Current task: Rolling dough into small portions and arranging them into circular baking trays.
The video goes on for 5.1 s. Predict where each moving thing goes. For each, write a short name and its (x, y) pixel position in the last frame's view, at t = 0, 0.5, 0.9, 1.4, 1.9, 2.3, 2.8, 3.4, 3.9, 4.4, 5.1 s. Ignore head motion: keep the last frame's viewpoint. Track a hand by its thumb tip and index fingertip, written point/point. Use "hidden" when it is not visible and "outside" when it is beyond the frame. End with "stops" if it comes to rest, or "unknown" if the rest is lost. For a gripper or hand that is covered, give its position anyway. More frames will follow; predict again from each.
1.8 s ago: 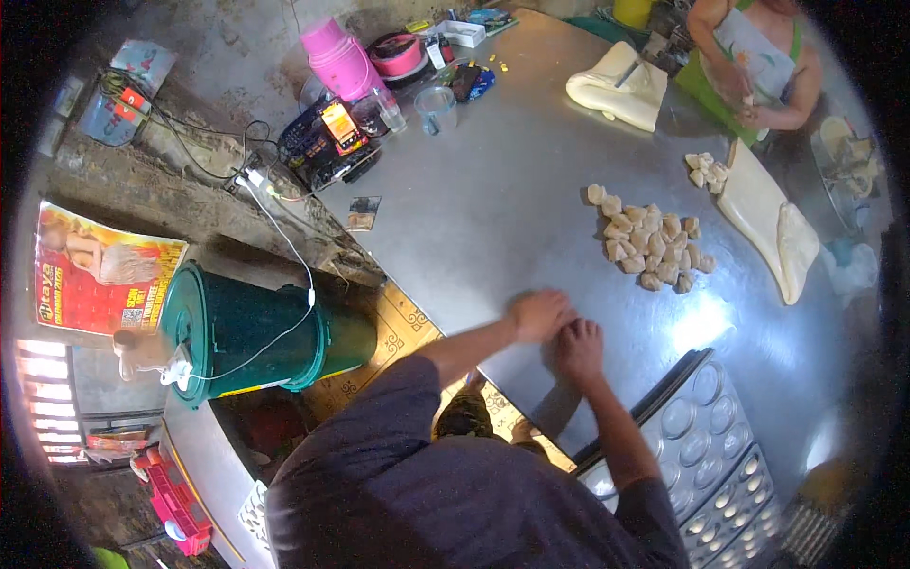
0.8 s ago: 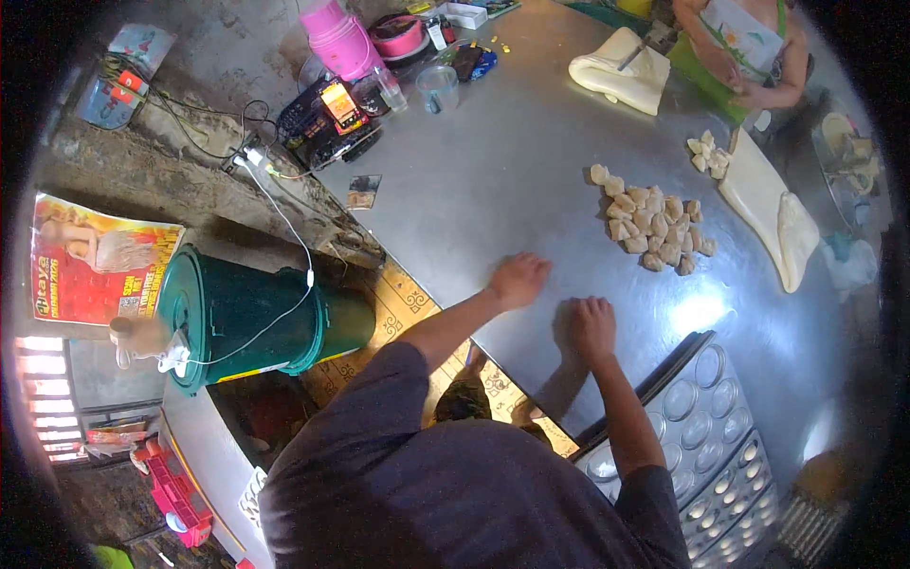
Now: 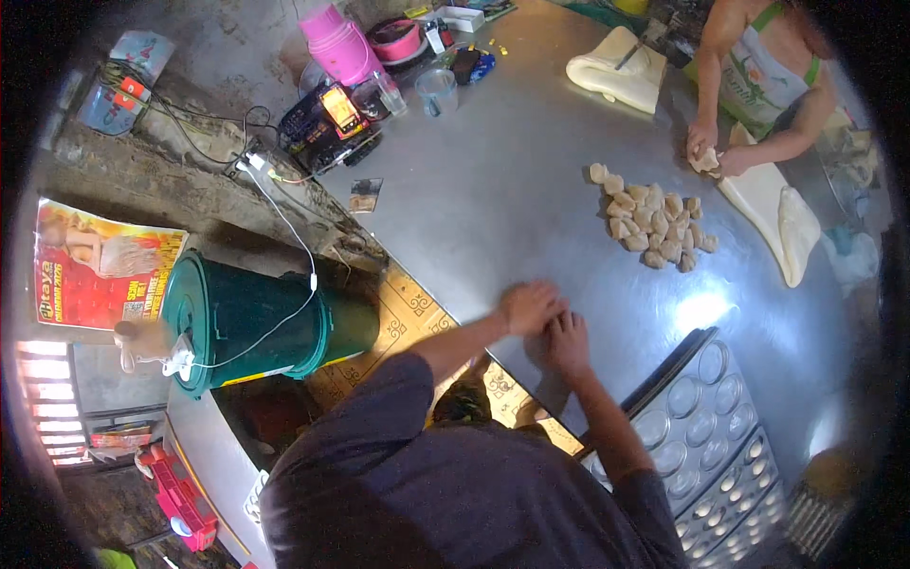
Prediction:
small dough ball: hidden hidden (553, 300) (684, 358) (712, 361) stops
small dough ball: hidden hidden (583, 341) (707, 387) (728, 397) stops
small dough ball: hidden hidden hidden hidden hidden (566, 301) hidden hidden hidden hidden (585, 322)
left hand: (547, 313)/(557, 299) (555, 303)/(560, 283) (552, 308)/(555, 295) (679, 363)/(685, 347) (676, 251)/(678, 228) (578, 305)/(569, 294) (494, 266)/(485, 256) (531, 260)/(530, 250) (535, 275)/(537, 264) (531, 296)/(532, 287) (583, 336)/(591, 320)
right hand: (556, 337)/(560, 322) (546, 335)/(550, 324) (575, 353)/(582, 336) (700, 389)/(713, 388) (704, 422)/(710, 422) (655, 284)/(665, 278) (625, 322)/(631, 322) (603, 298)/(606, 296) (595, 311)/(598, 305) (592, 333)/(596, 328) (609, 366)/(620, 357)

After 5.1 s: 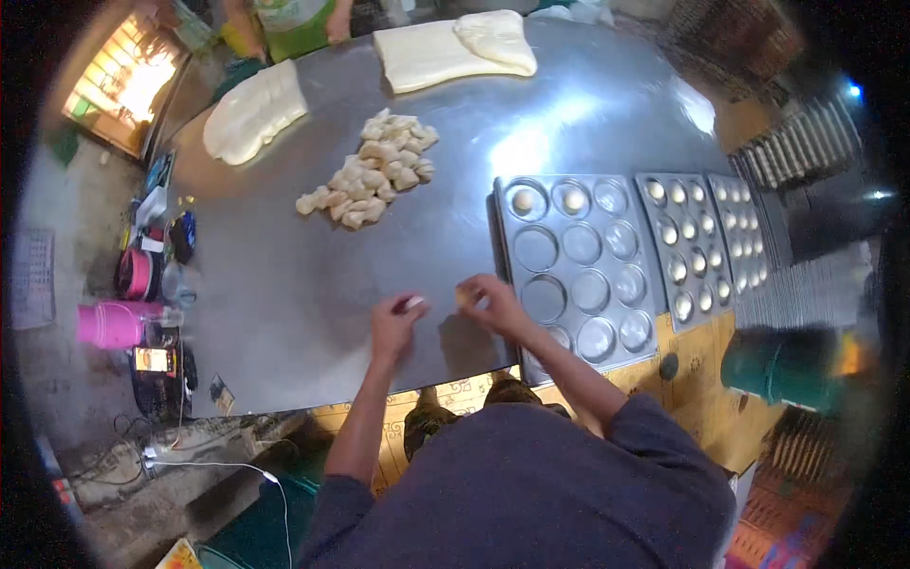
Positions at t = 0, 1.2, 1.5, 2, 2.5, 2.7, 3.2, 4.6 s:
small dough ball: (414, 303) (539, 251) stops
small dough ball: (465, 297) (586, 255) stops
small dough ball: hidden (406, 359) hidden hidden hidden hidden hidden (551, 305)
small dough ball: hidden (396, 188) hidden hidden hidden hidden hidden (598, 304)
left hand: (426, 312)/(418, 296) (420, 338)/(413, 338) (338, 369)/(327, 366) (339, 357)/(332, 351) (371, 361)/(362, 352) (375, 307)/(370, 301) (379, 312)/(376, 303) (422, 169)/(410, 172)
right hand: (468, 305)/(467, 290) (398, 180)/(406, 174) (463, 251)/(470, 251) (454, 274)/(458, 271) (453, 301)/(456, 296) (419, 286)/(417, 279) (427, 297)/(422, 288) (612, 320)/(618, 315)

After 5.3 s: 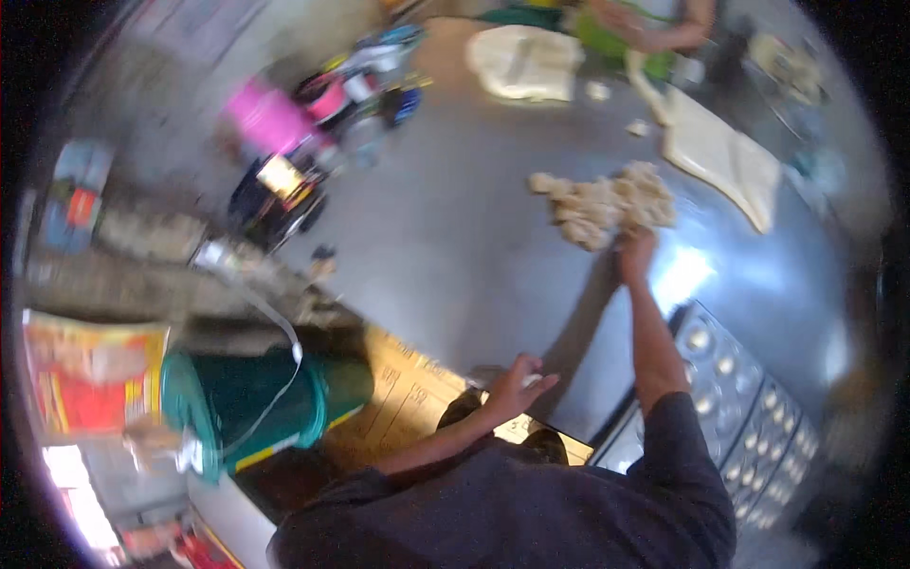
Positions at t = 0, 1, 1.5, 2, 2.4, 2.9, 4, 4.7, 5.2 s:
small dough ball: (530, 380) hidden hidden hidden hidden hidden (624, 459) stops
left hand: (553, 375)/(540, 360) (495, 295)/(494, 292) (507, 296)/(505, 287) (505, 303)/(508, 291) (530, 315)/(530, 307) (528, 325)/(520, 296) (590, 239)/(584, 226) (498, 362)/(496, 360) (543, 184)/(539, 168)
right hand: (629, 240)/(634, 235) (595, 313)/(601, 305) (584, 324)/(587, 322) (574, 337)/(576, 331) (557, 350)/(559, 341) (547, 352)/(553, 340) (652, 473)/(652, 472) (561, 300)/(568, 304) (558, 370)/(559, 383)

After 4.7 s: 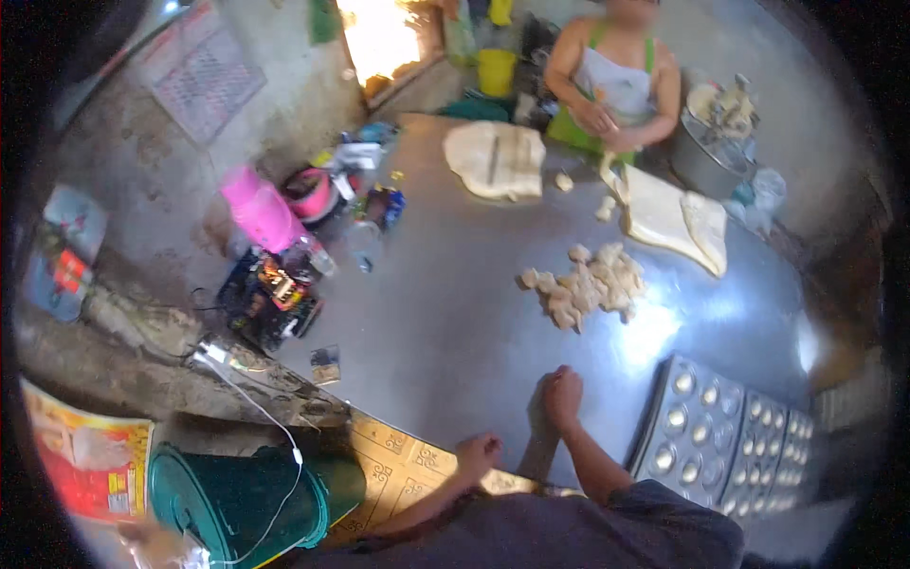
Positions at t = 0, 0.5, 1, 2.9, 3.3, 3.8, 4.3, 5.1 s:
small dough ball: hidden hidden hidden hidden hidden (520, 401) (723, 398) (734, 402)
small dough ball: hidden hidden hidden hidden hidden (568, 434) (713, 437) (728, 440)
left hand: (504, 442)/(501, 441) (526, 273)/(520, 258) (494, 374)/(486, 362) (542, 422)/(540, 416) (526, 443)/(523, 432) (517, 410)/(525, 393) (714, 408)/(723, 393) (560, 355)/(556, 348)
right hand: (554, 376)/(560, 379) (563, 438)/(564, 450) (594, 378)/(602, 375) (555, 430)/(556, 420) (552, 463)/(553, 449) (567, 441)/(576, 423) (716, 440)/(723, 436) (836, 452)/(819, 488)

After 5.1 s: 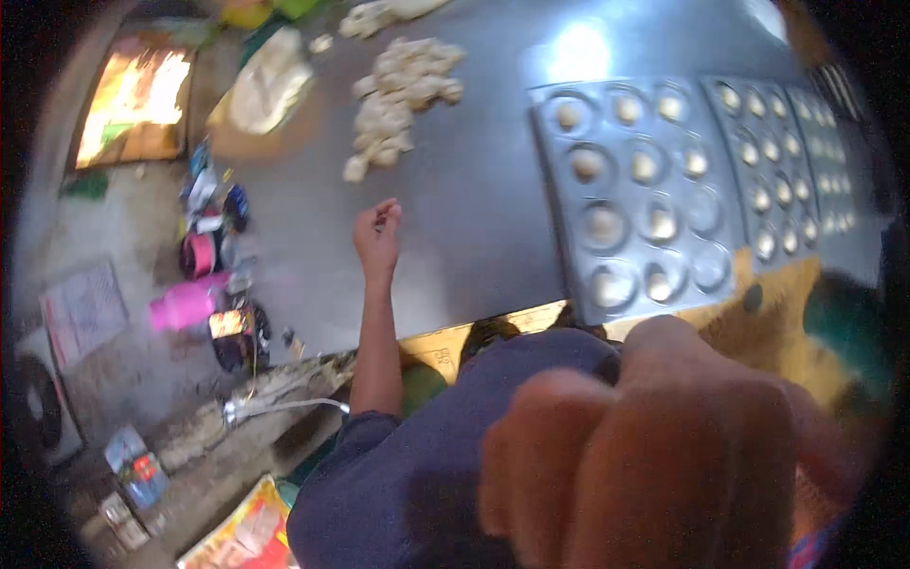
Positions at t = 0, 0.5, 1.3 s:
left hand: (400, 208)/(396, 202) (239, 310)/(241, 307) (226, 320)/(236, 333)
right hand: (883, 333)/(756, 524) (360, 288)/(381, 286) (340, 242)/(358, 243)

